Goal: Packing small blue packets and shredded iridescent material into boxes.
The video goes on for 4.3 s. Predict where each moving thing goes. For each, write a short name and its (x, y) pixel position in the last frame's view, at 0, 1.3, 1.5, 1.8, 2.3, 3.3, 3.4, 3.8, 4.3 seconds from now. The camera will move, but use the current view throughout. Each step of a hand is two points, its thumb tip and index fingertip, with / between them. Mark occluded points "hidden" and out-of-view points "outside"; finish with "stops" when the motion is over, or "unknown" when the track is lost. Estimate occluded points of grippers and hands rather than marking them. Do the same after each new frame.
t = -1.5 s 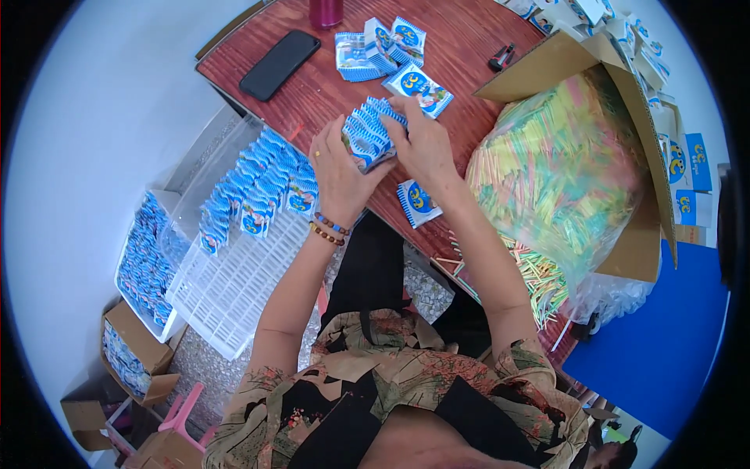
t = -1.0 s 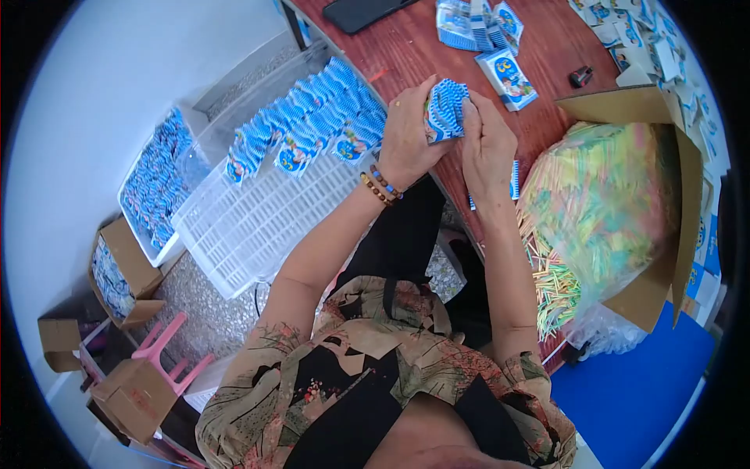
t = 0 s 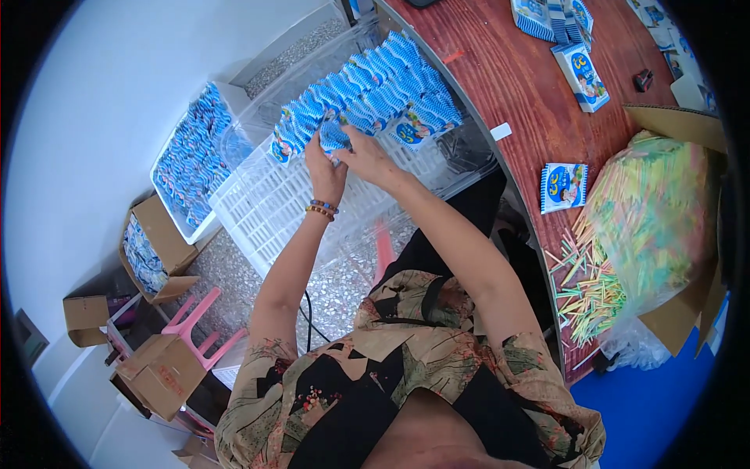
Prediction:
blue and white candy packet: (564, 186) (564, 186) (564, 186) (564, 186) (564, 186) (592, 213) (589, 248) (590, 275) (572, 278)
left hand: (346, 155)/(321, 131) (332, 154)/(312, 150) (333, 157)/(312, 151) (333, 161)/(312, 157) (336, 164)/(322, 161) (582, 211)/(580, 199) (578, 254)/(579, 238) (585, 283)/(581, 275) (568, 265)/(566, 269)
right hand: (335, 154)/(343, 129) (346, 152)/(353, 119) (375, 160)/(375, 132) (413, 214)/(409, 197) (447, 235)/(446, 219) (568, 287)/(578, 272) (587, 281)/(597, 265) (605, 285)/(602, 278) (586, 294)/(584, 287)

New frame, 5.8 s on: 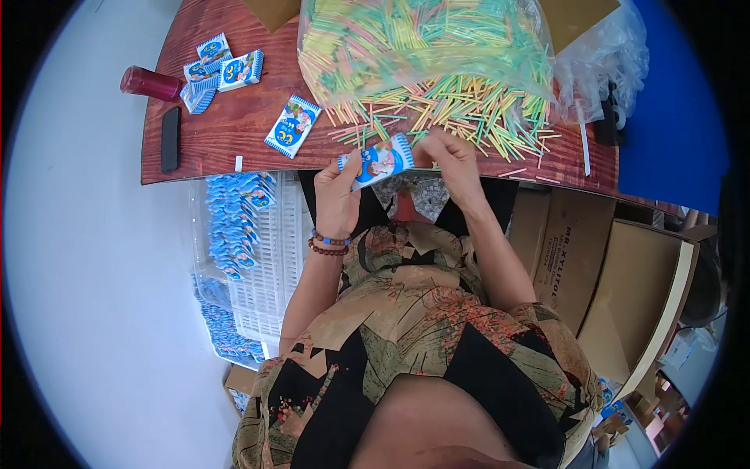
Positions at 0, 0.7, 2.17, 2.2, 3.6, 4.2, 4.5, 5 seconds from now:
blue and white candy packet: (377, 162) (366, 161) (369, 162) (370, 163) (392, 133) (390, 130) (384, 126) (375, 117)
bunch of colorful candy straws: hidden hidden (450, 86) (448, 91) (447, 100) (432, 106) (412, 104) hidden
left hand: (354, 156)/(363, 156) (340, 156)/(355, 161) (346, 158)/(357, 160) (346, 159)/(357, 159) (363, 132)/(380, 132) (362, 126)/(375, 121) (361, 122)/(372, 115) (350, 121)/(364, 108)
right hand: (420, 146)/(414, 148) (455, 135)/(444, 112) (439, 94)/(435, 88) (436, 98)/(432, 91) (467, 84)/(451, 79) (431, 102)/(422, 97) (408, 102)/(395, 92) (422, 68)/(394, 68)

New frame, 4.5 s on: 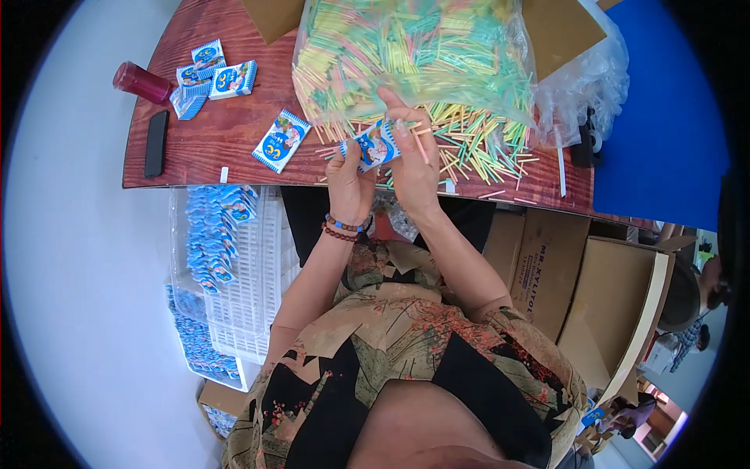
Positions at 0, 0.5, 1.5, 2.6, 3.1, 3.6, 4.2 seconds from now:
blue and white candy packet: (373, 147) (364, 137) (294, 115) (233, 96) stops
blue and white candy packet: (281, 141) (281, 141) (281, 141) (283, 132) (269, 132) (348, 175) (357, 176)
left hand: (351, 142)/(362, 135) (340, 140)/(354, 128) (278, 130)/(279, 118) (270, 139)/(260, 139) (257, 135)/(259, 127) (315, 167)/(335, 172) (346, 178)/(351, 170)
right hand: (401, 125)/(389, 114) (414, 93)/(387, 90) (300, 111)/(300, 110) (276, 112)/(284, 103) (283, 112)/(287, 114) (373, 149)/(365, 155) (380, 172)/(383, 174)

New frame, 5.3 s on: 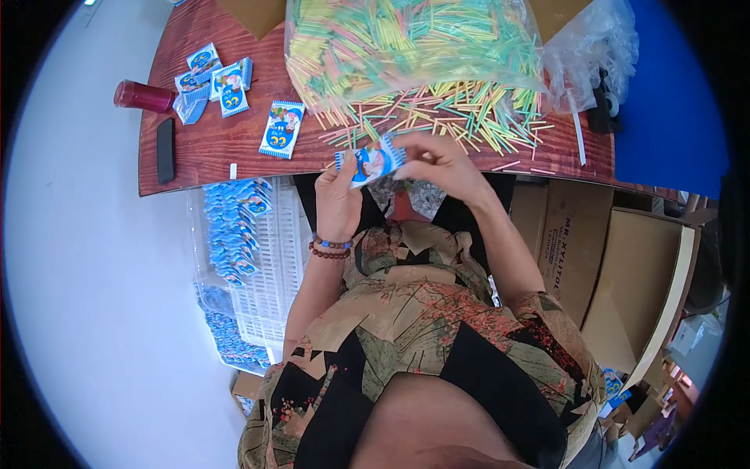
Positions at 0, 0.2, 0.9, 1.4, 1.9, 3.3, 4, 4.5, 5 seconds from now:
blue and white candy packet: (371, 162) (371, 161) (367, 158) (370, 159) (370, 158) (382, 128) (380, 122) (374, 108) (379, 101)
bunch of colorful candy straws: hidden hidden hidden (446, 66) (425, 100) (419, 104) (416, 100) hidden hidden
left hand: (347, 155)/(359, 156) (343, 153)/(361, 157) (343, 154)/(356, 159) (345, 158)/(359, 161) (348, 157)/(360, 160) (358, 129)/(374, 124) (355, 125)/(370, 118) (351, 107)/(364, 98) (354, 105)/(367, 93)
right hand: (400, 167)/(398, 165) (413, 149)/(409, 155) (450, 78)/(431, 66) (447, 75)/(437, 61) (420, 102)/(416, 97) (431, 96)/(431, 89) (432, 89)/(429, 81) (398, 82)/(389, 52) (417, 46)/(413, 4)

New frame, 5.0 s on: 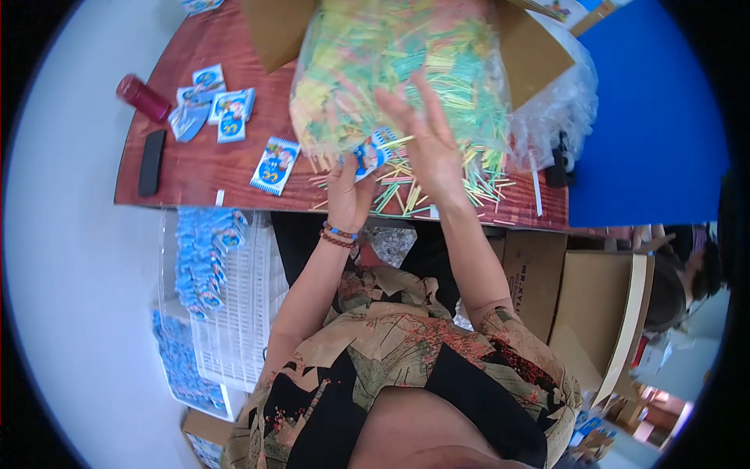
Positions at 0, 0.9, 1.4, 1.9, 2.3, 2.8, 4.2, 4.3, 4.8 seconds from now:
blue and white candy packet: (370, 155) (346, 164) (360, 150) (317, 152) (228, 137) (230, 129) stops
blue and white candy packet: (274, 165) (274, 165) (274, 165) (274, 165) (274, 165) (274, 165) (342, 177) (344, 176) (363, 195)
left hand: (349, 156)/(362, 146) (337, 161)/(351, 147) (337, 160)/(352, 150) (303, 157)/(302, 149) (224, 147)/(211, 143) (247, 156)/(228, 148) (311, 178)/(323, 175) (315, 178)/(327, 174) (331, 189)/(342, 187)
right hand: (422, 113)/(421, 76) (386, 134)/(382, 92) (366, 162)/(370, 134) (321, 150)/(322, 147) (231, 122)/(237, 114) (261, 120)/(264, 108) (366, 186)/(362, 183) (370, 192)/(366, 189) (385, 177)/(375, 182)

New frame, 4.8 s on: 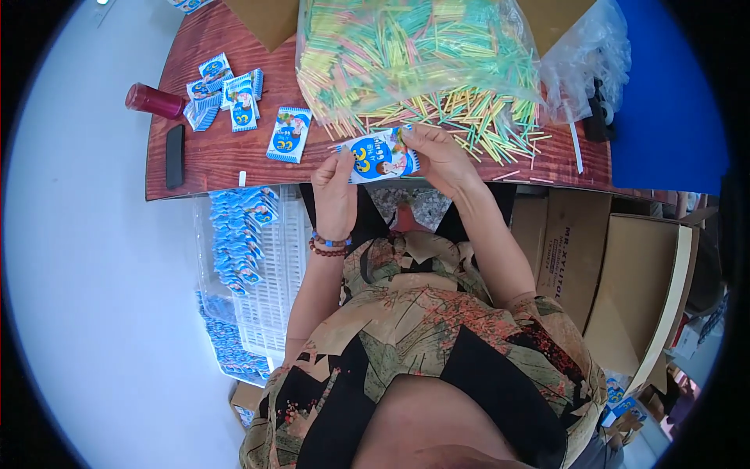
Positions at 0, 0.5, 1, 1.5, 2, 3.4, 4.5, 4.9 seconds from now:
blue and white candy packet: (379, 156) (378, 161) (385, 171) (393, 167) (392, 172) (389, 175) stops
left hand: (346, 153)/(357, 150) (367, 160)/(370, 153) (359, 164)/(370, 164) (364, 160)/(381, 161) (366, 167)/(382, 171) (366, 171)/(378, 176) stops
right hand: (403, 135)/(393, 141) (399, 157)/(393, 152) (410, 160)/(414, 168) (405, 186)/(400, 171) (487, 132)/(481, 116) (474, 96)/(467, 86) (457, 112)/(450, 100) (455, 106)/(444, 91)

